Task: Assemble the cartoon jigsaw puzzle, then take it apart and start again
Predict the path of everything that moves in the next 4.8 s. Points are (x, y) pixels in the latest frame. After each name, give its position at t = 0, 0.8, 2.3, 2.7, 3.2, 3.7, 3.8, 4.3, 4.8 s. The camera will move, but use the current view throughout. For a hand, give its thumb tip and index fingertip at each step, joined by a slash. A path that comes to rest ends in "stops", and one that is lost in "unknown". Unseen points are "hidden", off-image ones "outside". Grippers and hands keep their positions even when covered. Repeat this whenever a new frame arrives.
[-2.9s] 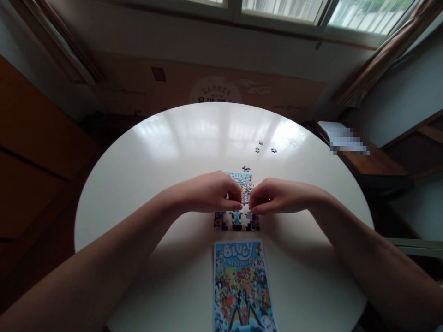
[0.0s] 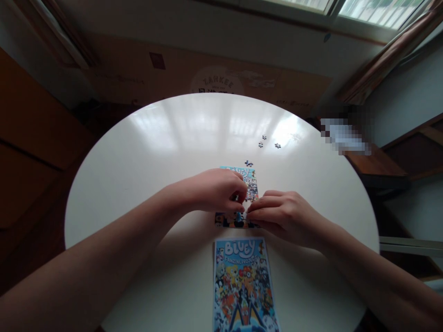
left hand: (241, 208)/(241, 208) (241, 211)/(238, 207) (238, 184)/(237, 187) (211, 137)/(212, 150) (201, 134)/(207, 155) (199, 132)/(205, 152) (199, 131)/(205, 152) (203, 132)/(208, 155) (217, 140)/(212, 164)
right hand: (255, 222)/(247, 223) (262, 219)/(255, 220) (269, 186)/(263, 188) (273, 172)/(268, 174) (273, 169)/(269, 170) (269, 168)/(265, 169) (267, 166)/(264, 168) (261, 168)/(261, 166) (263, 170)/(261, 170)

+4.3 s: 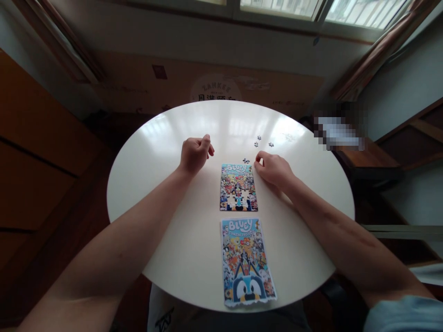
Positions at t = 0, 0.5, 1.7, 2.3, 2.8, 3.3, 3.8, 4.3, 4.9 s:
left hand: (207, 136)/(211, 155) (218, 142)/(215, 161) (236, 196)/(228, 192) (238, 196)/(230, 194) (237, 196)/(228, 192) (237, 194)/(236, 195) (242, 201)/(241, 204) (242, 202)/(241, 205) (246, 196)/(243, 198)
right hand: (256, 164)/(257, 163) (258, 165)/(257, 166) (247, 203)/(244, 206) (247, 204)/(244, 206) (250, 201)/(245, 202) (256, 208)/(250, 208) (256, 209)/(250, 210) (257, 212)/(248, 212) (256, 214)/(249, 212)

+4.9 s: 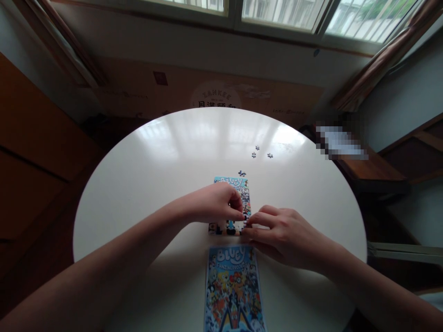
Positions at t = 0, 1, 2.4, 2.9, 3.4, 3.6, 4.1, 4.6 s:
dark blue and white jigsaw piece: (245, 223) (235, 180) (229, 200) (220, 224) stops
left hand: (241, 219)/(238, 221) (239, 187)/(233, 183) (229, 210)/(226, 208) (208, 216)/(209, 216) (207, 218)/(205, 216) (211, 217)/(204, 217) (219, 223)/(208, 218) (218, 224)/(208, 216)
right hand: (252, 243)/(244, 238) (235, 195)/(237, 185) (241, 201)/(233, 202) (229, 227)/(225, 230) (226, 231)/(222, 233) (227, 230)/(222, 233) (226, 231)/(223, 232) (236, 224)/(225, 224)

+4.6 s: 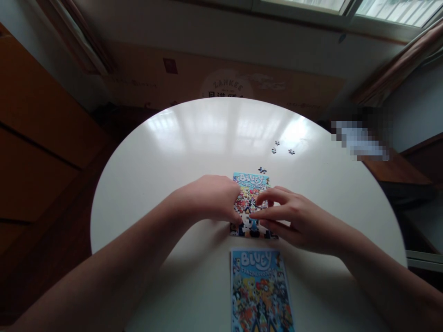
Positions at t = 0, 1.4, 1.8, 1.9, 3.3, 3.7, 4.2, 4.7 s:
left hand: (241, 222)/(228, 213) (240, 208)/(219, 199) (242, 210)/(221, 201) (240, 213)/(221, 204) (241, 231)/(231, 228) (232, 230)/(224, 229) (234, 194)/(225, 193) (233, 202)/(226, 198)
right hand: (263, 225)/(249, 223) (272, 208)/(262, 211) (270, 207)/(262, 209) (267, 209)/(260, 211) (253, 230)/(251, 231) (256, 228)/(247, 229) (276, 201)/(269, 200) (258, 210)/(249, 213)

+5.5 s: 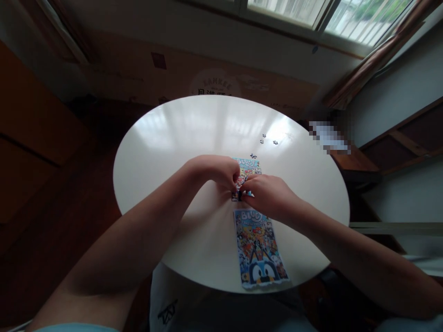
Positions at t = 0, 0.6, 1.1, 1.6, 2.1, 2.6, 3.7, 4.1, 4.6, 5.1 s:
dark blue and white jigsaw piece: (239, 193) (238, 192) (238, 191) (237, 190) (238, 193) (238, 193) (278, 162) (267, 157) stops
left hand: (235, 193)/(228, 190) (234, 193)/(229, 191) (234, 192)/(228, 190) (234, 192)/(227, 190) (234, 191)/(228, 189) (232, 191)/(227, 188) (247, 184)/(249, 188) (235, 145)/(233, 149) (228, 138)/(226, 141) (213, 125)/(214, 140)
right hand: (245, 196)/(243, 198) (247, 197)/(246, 199) (245, 198)/(243, 199) (244, 195)/(243, 196) (255, 188)/(253, 189) (263, 203)/(250, 200) (277, 163)/(277, 165) (266, 157)/(266, 159) (278, 141)/(276, 148) (304, 130)/(293, 147)

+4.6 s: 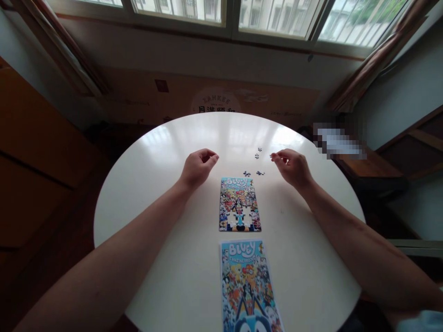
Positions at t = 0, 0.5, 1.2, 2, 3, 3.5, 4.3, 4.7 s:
light blue jigsaw piece: (257, 156) (257, 156) (257, 156) (257, 156) (257, 158) (243, 180) (248, 182) (248, 180)
left hand: (218, 157)/(217, 160) (201, 145)/(202, 160) (189, 142)/(196, 153) (188, 145)/(192, 149) (199, 146)/(204, 150) (242, 171)/(241, 170) (246, 185)/(249, 182) (246, 184)/(244, 182)
right hand: (274, 155)/(273, 162) (302, 142)/(292, 161) (298, 148)/(296, 161) (268, 154)/(263, 151) (262, 160)/(262, 158) (248, 180)/(244, 175) (256, 177)/(252, 170) (251, 188)/(250, 186)

